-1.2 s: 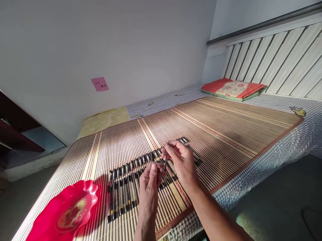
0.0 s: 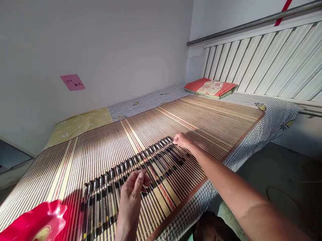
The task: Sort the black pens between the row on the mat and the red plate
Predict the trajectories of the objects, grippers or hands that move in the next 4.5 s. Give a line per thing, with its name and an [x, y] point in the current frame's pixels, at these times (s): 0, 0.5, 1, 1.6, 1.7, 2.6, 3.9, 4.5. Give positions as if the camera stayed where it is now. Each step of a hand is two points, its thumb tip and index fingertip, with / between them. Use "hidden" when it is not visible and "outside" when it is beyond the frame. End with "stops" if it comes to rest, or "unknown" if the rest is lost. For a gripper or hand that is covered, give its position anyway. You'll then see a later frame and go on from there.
right hand: [173, 142]/[174, 143] [180, 144]/[179, 144] [179, 147]/[182, 151] [180, 147]/[182, 151] [181, 146]/[182, 150] [185, 147]/[183, 150] [185, 149]/[184, 152] [187, 149]/[185, 153]

